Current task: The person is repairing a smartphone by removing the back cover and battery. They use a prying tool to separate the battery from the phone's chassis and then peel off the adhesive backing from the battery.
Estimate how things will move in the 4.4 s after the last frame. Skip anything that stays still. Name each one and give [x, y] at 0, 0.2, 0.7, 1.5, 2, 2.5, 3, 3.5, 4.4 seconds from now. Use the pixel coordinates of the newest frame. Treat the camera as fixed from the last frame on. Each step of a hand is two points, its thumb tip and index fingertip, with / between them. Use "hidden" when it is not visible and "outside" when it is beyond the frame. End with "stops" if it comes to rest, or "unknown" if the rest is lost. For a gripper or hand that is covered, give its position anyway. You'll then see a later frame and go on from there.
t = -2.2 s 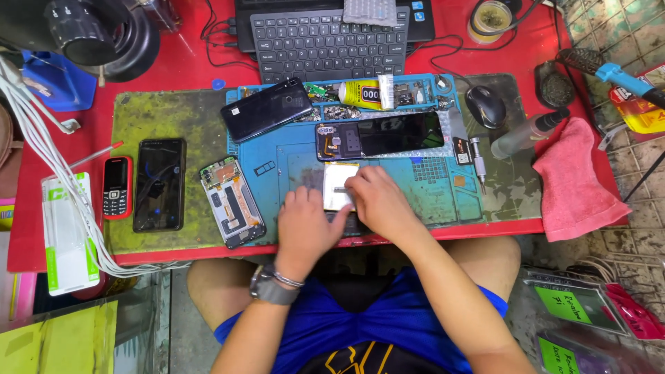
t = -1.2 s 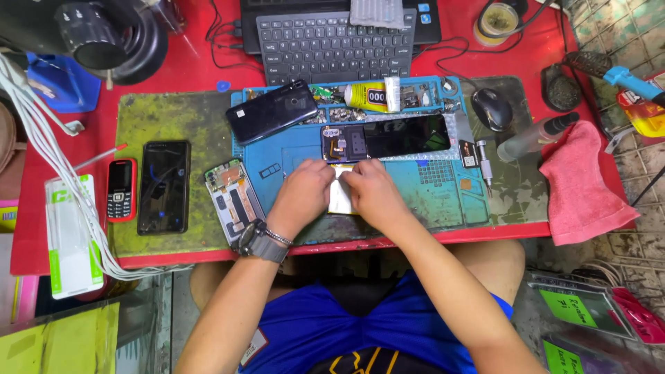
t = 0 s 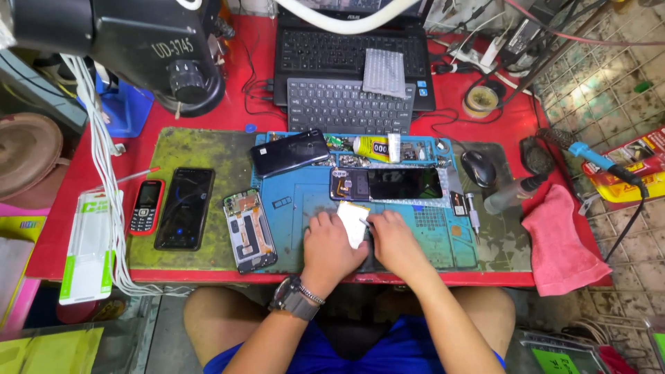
left hand: [364, 247]/[335, 221] [351, 247]/[342, 212] [342, 238]/[344, 208] [342, 237]/[343, 209] [343, 239]/[342, 210] [343, 238]/[344, 210] [342, 237]/[344, 209] [340, 241]/[336, 209] [349, 256]/[347, 205]
right hand: [373, 230]/[370, 223] [383, 226]/[381, 221] [369, 220]/[363, 221] [371, 234]/[370, 236] [374, 243]/[375, 247] [378, 236]/[374, 239] [372, 226]/[373, 230] [377, 218]/[375, 220] [375, 238]/[368, 237]

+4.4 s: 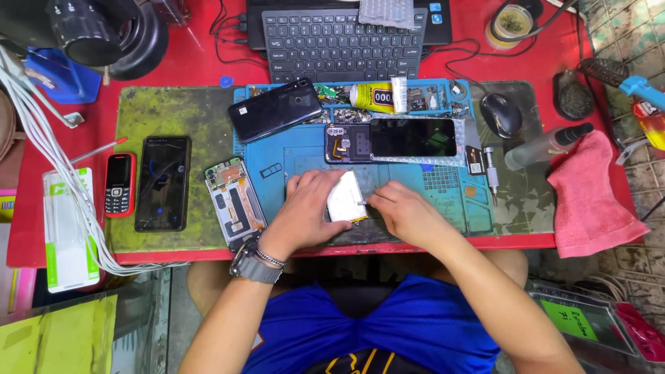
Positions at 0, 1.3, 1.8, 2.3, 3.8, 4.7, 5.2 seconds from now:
silver phone battery: [346, 198] [345, 212] [349, 200] [351, 192] [361, 210] [364, 216] [358, 216]
thin metal prying tool: [364, 204] [402, 192] [450, 178] stops
left hand: [348, 229]/[344, 172] [351, 254]/[345, 179] [345, 225]/[348, 166] [346, 218]/[353, 160] [354, 208]/[353, 192] [361, 223]/[357, 199] [351, 217]/[344, 194]
right hand: [377, 206]/[369, 205] [407, 199]/[406, 191] [357, 233]/[353, 225] [359, 221]/[357, 217] [368, 218]/[369, 210] [363, 210]/[364, 206] [371, 211]/[365, 209]

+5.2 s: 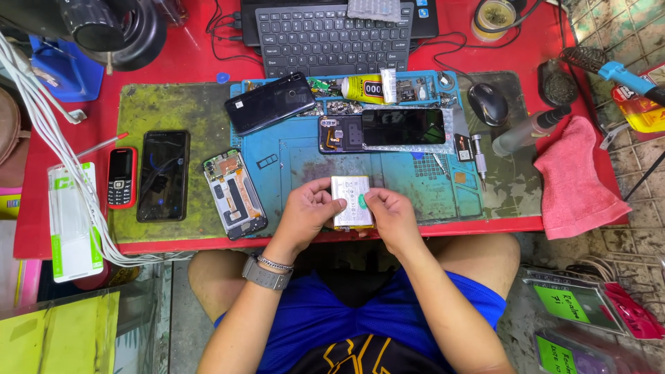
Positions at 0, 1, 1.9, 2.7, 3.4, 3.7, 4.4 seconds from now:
silver phone battery: [351, 202] [352, 204] [327, 131] [318, 134] [324, 131] stops
open phone chassis with exposed internals: [235, 194] [235, 194] [235, 194] [230, 197] [244, 193] [328, 197] [352, 200]
left hand: [345, 203]/[338, 182] [339, 196]/[333, 184] [214, 195]/[209, 189] [212, 195]/[207, 191] [269, 218]/[219, 184] [345, 213]/[315, 185] [343, 244]/[339, 198]
right hand: [363, 196]/[358, 195] [339, 232]/[369, 189] [341, 152]/[326, 123] [335, 162]/[324, 139] [377, 208]/[372, 200] [343, 207]/[351, 187] [358, 200]/[369, 185]

